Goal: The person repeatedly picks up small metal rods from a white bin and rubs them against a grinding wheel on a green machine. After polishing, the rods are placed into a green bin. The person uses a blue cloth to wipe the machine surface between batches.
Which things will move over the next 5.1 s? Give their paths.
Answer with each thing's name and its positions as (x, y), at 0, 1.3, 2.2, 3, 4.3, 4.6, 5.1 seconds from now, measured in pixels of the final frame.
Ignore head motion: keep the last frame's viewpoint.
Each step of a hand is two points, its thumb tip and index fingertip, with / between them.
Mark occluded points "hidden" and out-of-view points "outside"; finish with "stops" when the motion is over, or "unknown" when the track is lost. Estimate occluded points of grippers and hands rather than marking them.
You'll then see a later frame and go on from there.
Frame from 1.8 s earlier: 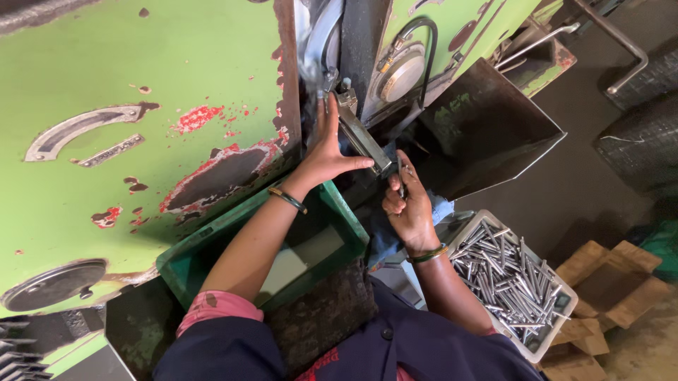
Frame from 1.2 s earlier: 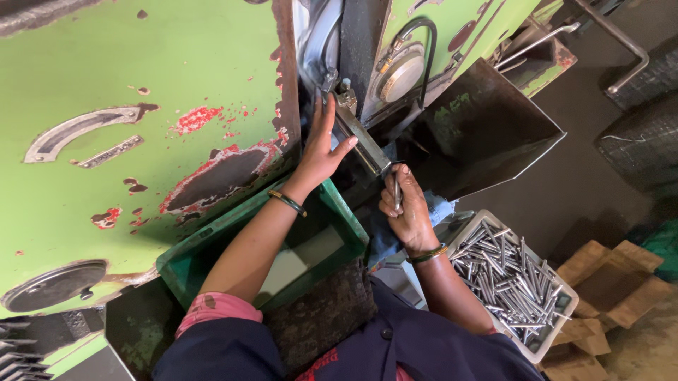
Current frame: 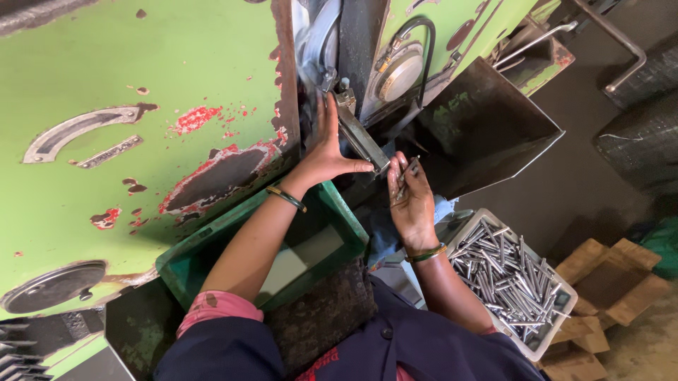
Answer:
small bunch of metal rods: (404, 177) (388, 187) (403, 184) (382, 182) hidden hidden hidden
left hand: (371, 171)/(325, 92) (368, 158)/(327, 92) (364, 149)/(328, 92) (351, 132)/(328, 92) (361, 142)/(331, 90) (355, 136)/(331, 91) (355, 129)/(332, 89)
right hand: (413, 168)/(409, 155) (397, 173)/(385, 154) (421, 170)/(412, 164) (392, 177)/(390, 175) (400, 169)/(394, 175) (400, 170)/(394, 175) (413, 175)/(404, 173)

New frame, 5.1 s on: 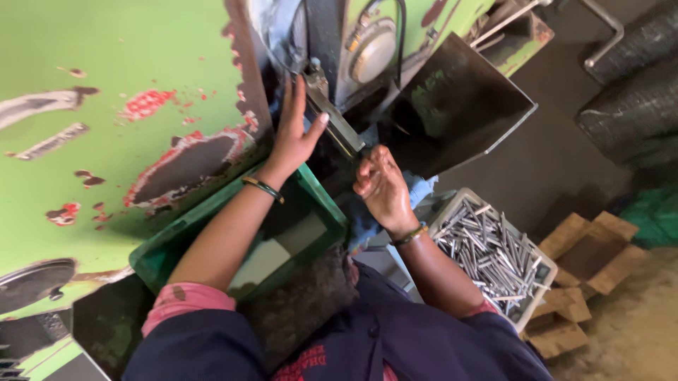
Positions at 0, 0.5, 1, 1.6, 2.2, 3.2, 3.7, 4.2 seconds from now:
left hand: (325, 117)/(298, 76) (387, 181)/(404, 158) (418, 234)/(436, 228) (416, 242)/(431, 235) (418, 239)/(434, 233) (421, 244)/(437, 241) (420, 242)/(438, 240) (433, 203)/(448, 198)
right hand: (385, 159)/(377, 158) (490, 213)/(483, 211) (484, 275)/(512, 245) (488, 288)/(510, 262) (494, 286)/(494, 274) (485, 261)/(498, 257) (491, 256)/(497, 257) (493, 256)/(484, 250)

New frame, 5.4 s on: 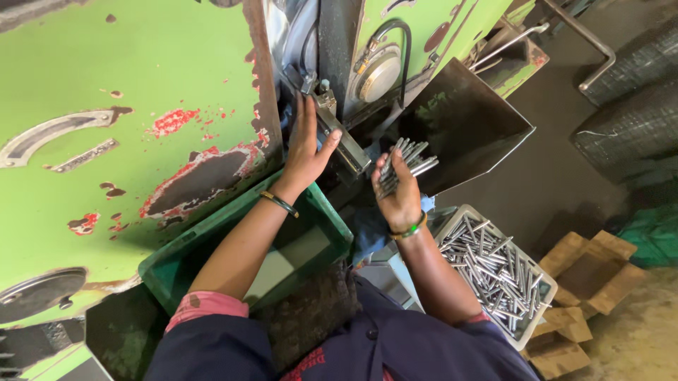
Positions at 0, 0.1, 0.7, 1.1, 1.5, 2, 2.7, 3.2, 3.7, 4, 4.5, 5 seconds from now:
bunch of metal rods: (404, 166) (402, 165) (393, 175) (390, 175) (394, 174) (401, 166) (392, 170) (396, 167) (393, 165) (394, 165) (393, 168) (397, 172)
left hand: (339, 133)/(306, 94) (340, 133)/(305, 93) (334, 131)/(312, 95) (353, 156)/(310, 95) (356, 162)/(310, 99) (341, 135)/(313, 91) (353, 148)/(314, 92) (357, 162)/(310, 92) (342, 136)/(311, 92) (339, 130)/(311, 91) (356, 150)/(311, 91) (356, 158)/(310, 98)
right hand: (399, 151)/(392, 154) (397, 159)/(390, 160) (382, 175)/(377, 174) (382, 180)/(376, 179) (389, 166)/(382, 166) (398, 162)/(388, 173) (384, 163)/(376, 169) (395, 156)/(384, 158) (391, 155)/(385, 159) (392, 165)/(378, 164) (387, 166)/(376, 156) (391, 159)/(387, 157)

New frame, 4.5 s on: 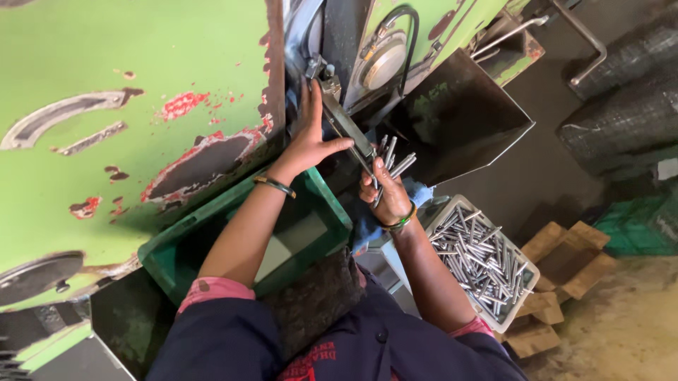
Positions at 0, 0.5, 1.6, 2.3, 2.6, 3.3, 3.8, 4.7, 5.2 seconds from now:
left hand: (352, 144)/(312, 80) (352, 153)/(309, 87) (348, 156)/(305, 85) (344, 155)/(303, 84) (342, 141)/(307, 81) (332, 124)/(310, 82) (346, 153)/(303, 81) (338, 141)/(302, 82) (325, 122)/(302, 80)
right hand: (382, 163)/(372, 152) (386, 156)/(382, 154) (371, 164)/(364, 147) (387, 154)/(378, 147) (379, 156)/(373, 148) (379, 164)/(372, 142) (368, 163)/(368, 180) (380, 156)/(373, 159) (380, 158)/(368, 149)

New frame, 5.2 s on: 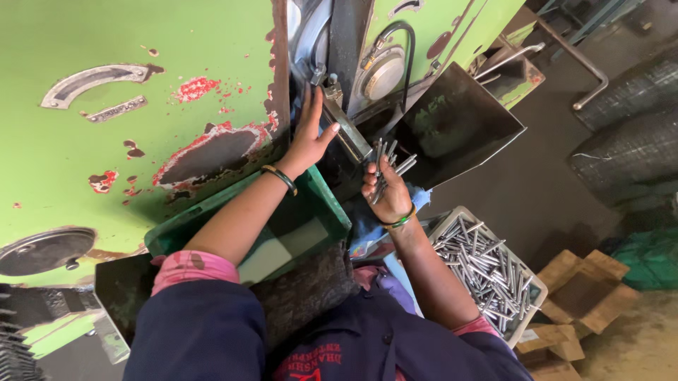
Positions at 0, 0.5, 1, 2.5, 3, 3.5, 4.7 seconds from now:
left hand: (337, 126)/(318, 88) (355, 152)/(318, 86) (350, 147)/(315, 90) (345, 140)/(315, 86) (351, 155)/(313, 85) (341, 133)/(316, 85) (345, 130)/(313, 84)
right hand: (388, 160)/(376, 152) (381, 162)/(372, 167) (386, 157)/(385, 148) (376, 159)/(373, 143) (388, 162)/(387, 153) (387, 156)/(376, 148) (378, 156)/(371, 142)

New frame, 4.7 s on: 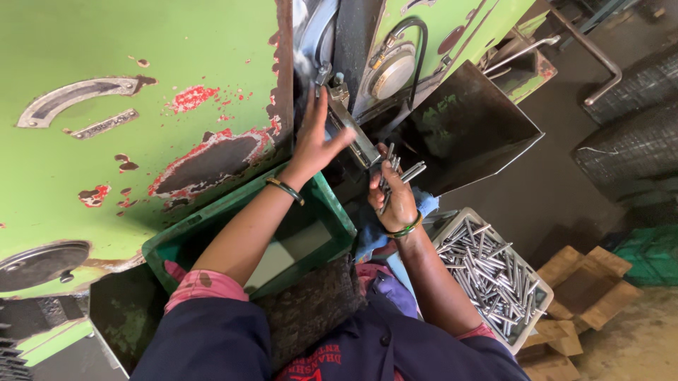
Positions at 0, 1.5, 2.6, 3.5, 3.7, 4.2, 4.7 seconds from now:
left hand: (353, 135)/(320, 86) (357, 155)/(321, 89) (350, 139)/(322, 88) (356, 147)/(322, 87) (344, 129)/(321, 88) (358, 154)/(321, 86) (345, 134)/(320, 87)
right hand: (390, 163)/(381, 147) (387, 168)/(379, 175) (399, 163)/(388, 155) (390, 166)/(377, 161) (391, 164)/(387, 154) (405, 162)/(394, 154) (394, 168)/(384, 146)

